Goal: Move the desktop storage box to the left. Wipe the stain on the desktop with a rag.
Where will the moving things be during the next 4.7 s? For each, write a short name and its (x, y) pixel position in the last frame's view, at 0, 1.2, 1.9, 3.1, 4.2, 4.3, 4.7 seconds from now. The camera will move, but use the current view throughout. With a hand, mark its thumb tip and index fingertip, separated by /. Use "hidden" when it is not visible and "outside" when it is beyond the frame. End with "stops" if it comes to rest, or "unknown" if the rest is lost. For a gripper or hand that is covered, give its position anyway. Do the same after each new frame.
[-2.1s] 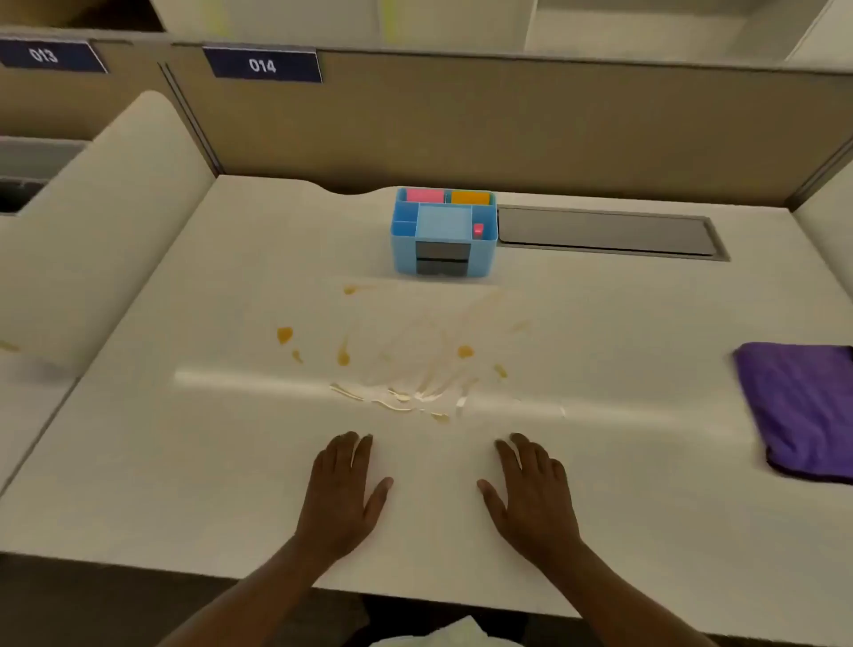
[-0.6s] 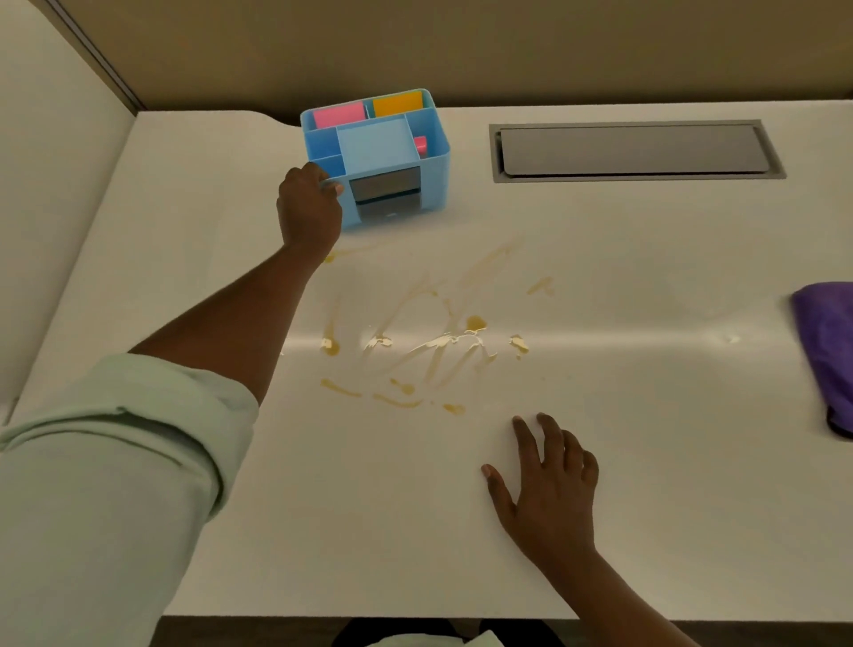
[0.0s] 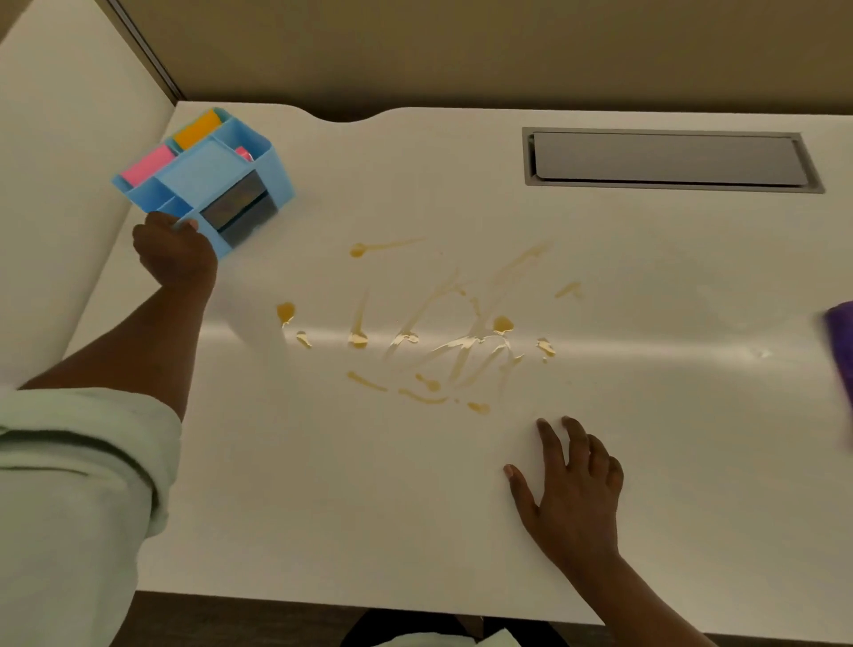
blue desktop storage box: (207, 183) (225, 191) stops
purple rag with black trim: (842, 344) (842, 344) (692, 372) (549, 431) (573, 409) (619, 317) (561, 419)
left hand: (187, 223)/(174, 225) (529, 499)/(502, 453) (531, 498)/(502, 447) (563, 414)/(556, 411) (360, 446)/(335, 429) (361, 447)/(336, 429) (373, 441)/(340, 434)
right hand: (518, 466)/(550, 431) (809, 370)/outside (713, 395)/(718, 382) (626, 422)/(631, 400) (535, 410)/(509, 366) (573, 318)/(561, 278) (539, 454)/(506, 410)

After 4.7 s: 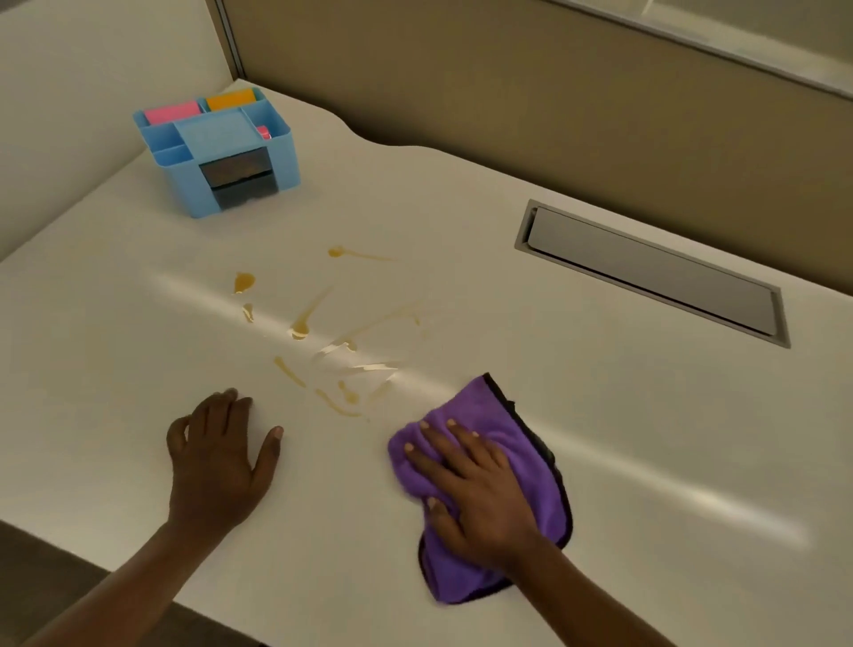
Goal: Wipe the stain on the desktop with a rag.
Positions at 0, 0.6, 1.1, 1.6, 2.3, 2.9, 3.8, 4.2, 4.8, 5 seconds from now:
purple rag with black trim: (482, 487) (497, 478) (496, 500) (593, 503) (644, 549) (711, 553) (751, 518) (831, 515) (670, 430) (553, 408)
left hand: (268, 430)/(241, 413) (266, 426)/(242, 407) (350, 492)/(332, 453) (435, 534)/(418, 486) (441, 531)/(422, 484) (439, 530)/(423, 484) (540, 594)/(531, 529) (547, 594)/(534, 528) (384, 479)/(364, 441) (323, 447)/(304, 414)
right hand: (428, 501)/(411, 445) (445, 488)/(426, 439) (440, 493)/(442, 437) (526, 468)/(537, 422) (587, 508)/(587, 458) (661, 511)/(665, 464) (689, 465)/(721, 439) (792, 446)/(827, 445) (623, 387)/(643, 357) (503, 373)/(527, 343)

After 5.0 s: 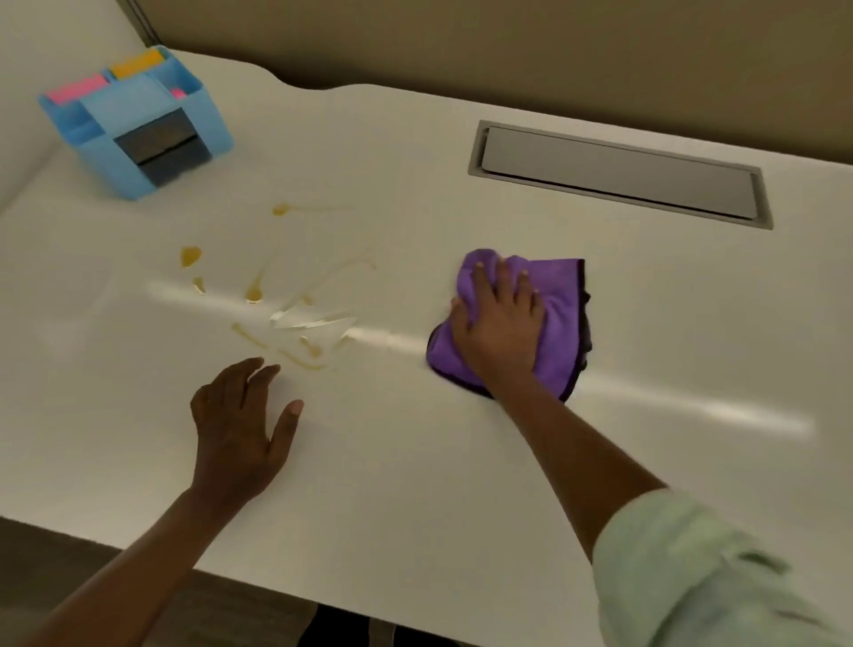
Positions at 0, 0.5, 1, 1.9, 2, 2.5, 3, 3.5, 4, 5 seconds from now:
purple rag with black trim: (513, 324) (522, 252) (486, 235) (387, 339) (426, 350) (355, 344) (355, 237) (371, 156) (382, 147) (317, 228)
left hand: (289, 400)/(269, 374) (256, 374)/(231, 357) (262, 374)/(236, 357) (253, 373)/(237, 353) (245, 372)/(233, 351) (172, 323)/(156, 309) (182, 326)/(165, 310) (185, 325)/(167, 309) (184, 322)/(166, 306) (173, 316)/(156, 303)
right hand: (464, 301)/(488, 268) (462, 228)/(488, 202) (446, 212)/(458, 182) (359, 361)/(338, 309) (400, 382)/(362, 334) (328, 362)/(303, 314) (321, 241)/(311, 199) (330, 152)/(340, 124) (345, 127)/(363, 105) (279, 217)/(281, 187)

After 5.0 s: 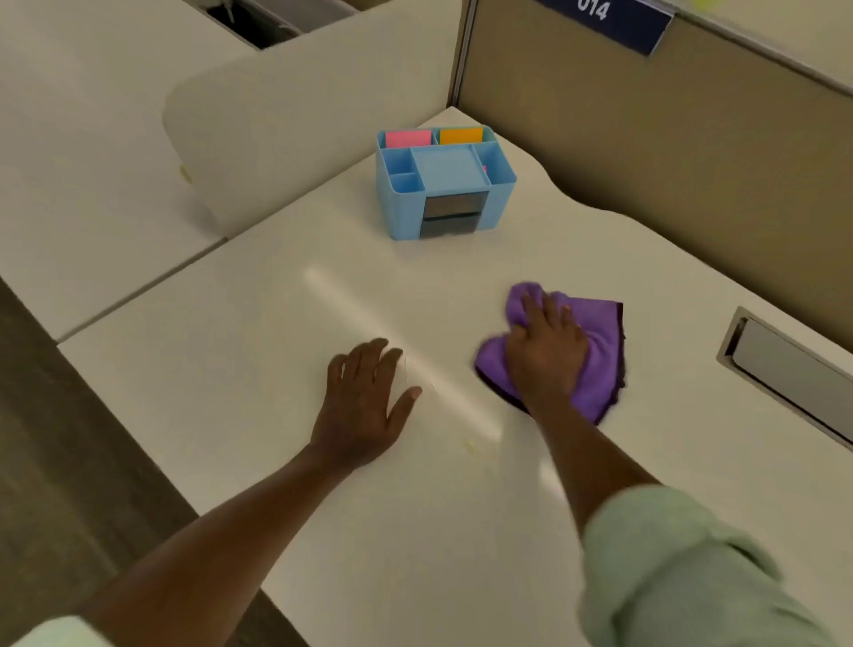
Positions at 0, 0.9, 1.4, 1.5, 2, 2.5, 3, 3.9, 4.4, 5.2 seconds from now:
purple rag with black trim: (557, 351) (534, 475) (488, 462) (520, 416) (596, 512) (568, 585) (528, 504) (379, 318) (394, 423) (455, 400)
left hand: (409, 383)/(390, 356) (307, 416)/(286, 388) (311, 417)/(287, 385) (312, 417)/(289, 385) (317, 426)/(293, 392) (409, 488)/(389, 442) (411, 493)/(393, 447) (219, 337)/(194, 319) (162, 340)/(149, 333) (281, 440)/(243, 414)
right hand: (528, 325)/(536, 294) (483, 465)/(471, 413) (440, 485)/(407, 434) (472, 413)/(456, 366) (556, 540)/(530, 481) (542, 602)/(522, 537) (482, 521)/(475, 461) (310, 301)/(317, 263) (343, 460)/(296, 430) (402, 428)/(378, 386)

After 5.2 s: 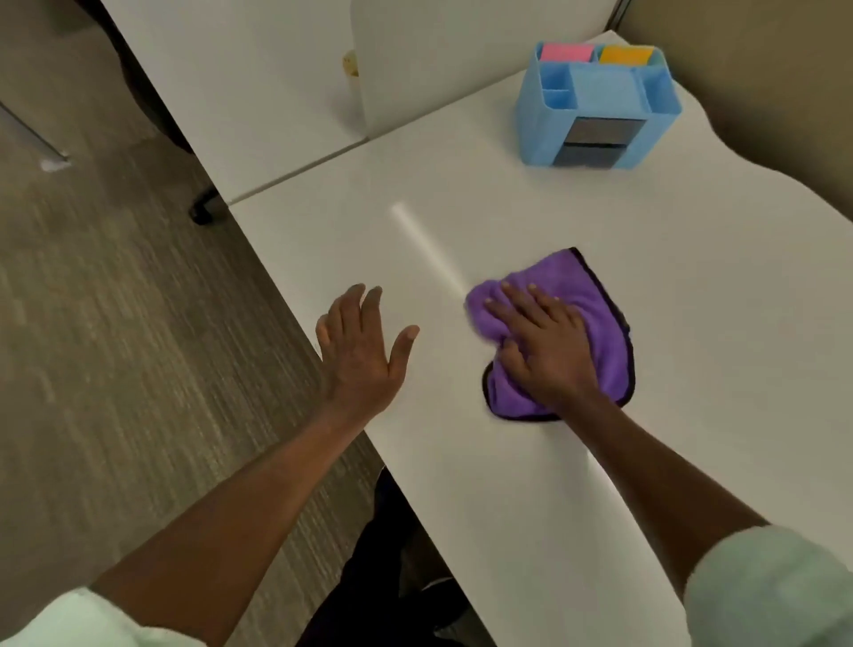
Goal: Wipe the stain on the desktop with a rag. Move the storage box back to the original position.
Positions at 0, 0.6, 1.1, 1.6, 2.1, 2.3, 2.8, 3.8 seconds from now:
blue desktop storage box: (596, 104) (596, 104) (596, 104) (596, 104) (596, 104) (596, 104) (596, 104) (631, 115)
purple rag with black trim: (553, 336) (688, 407) (737, 528) (670, 505) (637, 291) (516, 307) (521, 431) (528, 387)
left hand: (403, 323)/(371, 296) (459, 403)/(430, 368) (465, 412)/(437, 374) (462, 413)/(439, 373) (464, 413)/(442, 372) (464, 412)/(439, 370) (491, 316)/(469, 298) (570, 118)/(554, 122)
right hand: (508, 342)/(492, 299) (662, 386)/(682, 348) (700, 503)/(710, 451) (631, 514)/(612, 464) (592, 263)/(618, 238) (472, 309)/(476, 268) (470, 410)/(461, 389) (709, 139)/(697, 149)

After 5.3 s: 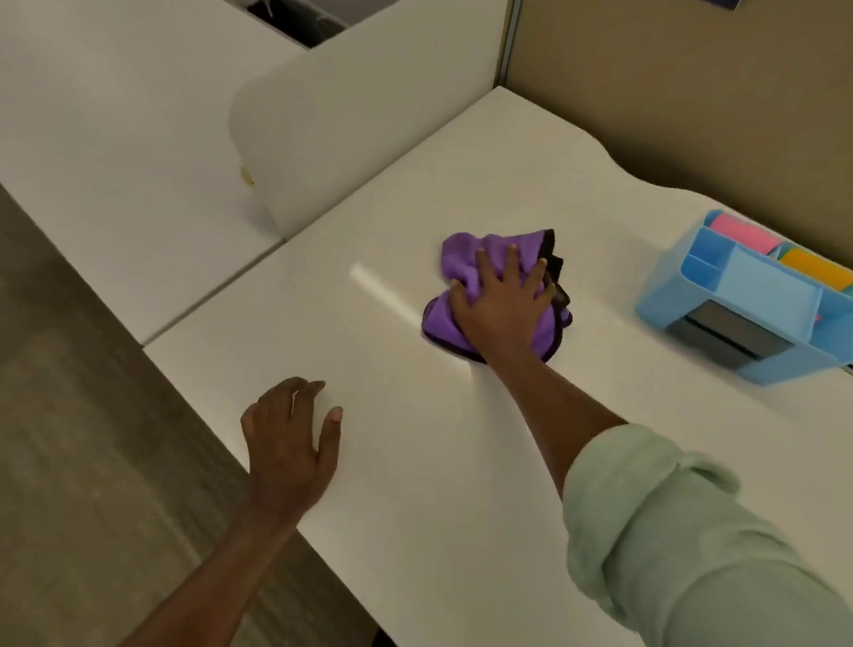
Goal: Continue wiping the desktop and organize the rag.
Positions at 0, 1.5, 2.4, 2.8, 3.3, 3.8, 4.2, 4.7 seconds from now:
purple rag with black trim: (497, 293) (621, 573) (580, 504) (612, 535) outside outside outside outside
left hand: (329, 408)/(315, 388) (501, 548)/(478, 492) (586, 515)/(543, 441) (603, 526)/(565, 480) outside outside outside outside
right hand: (439, 301)/(461, 264) (578, 576)/(610, 518) (592, 609)/(603, 539) outside/(657, 605) outside outside outside outside

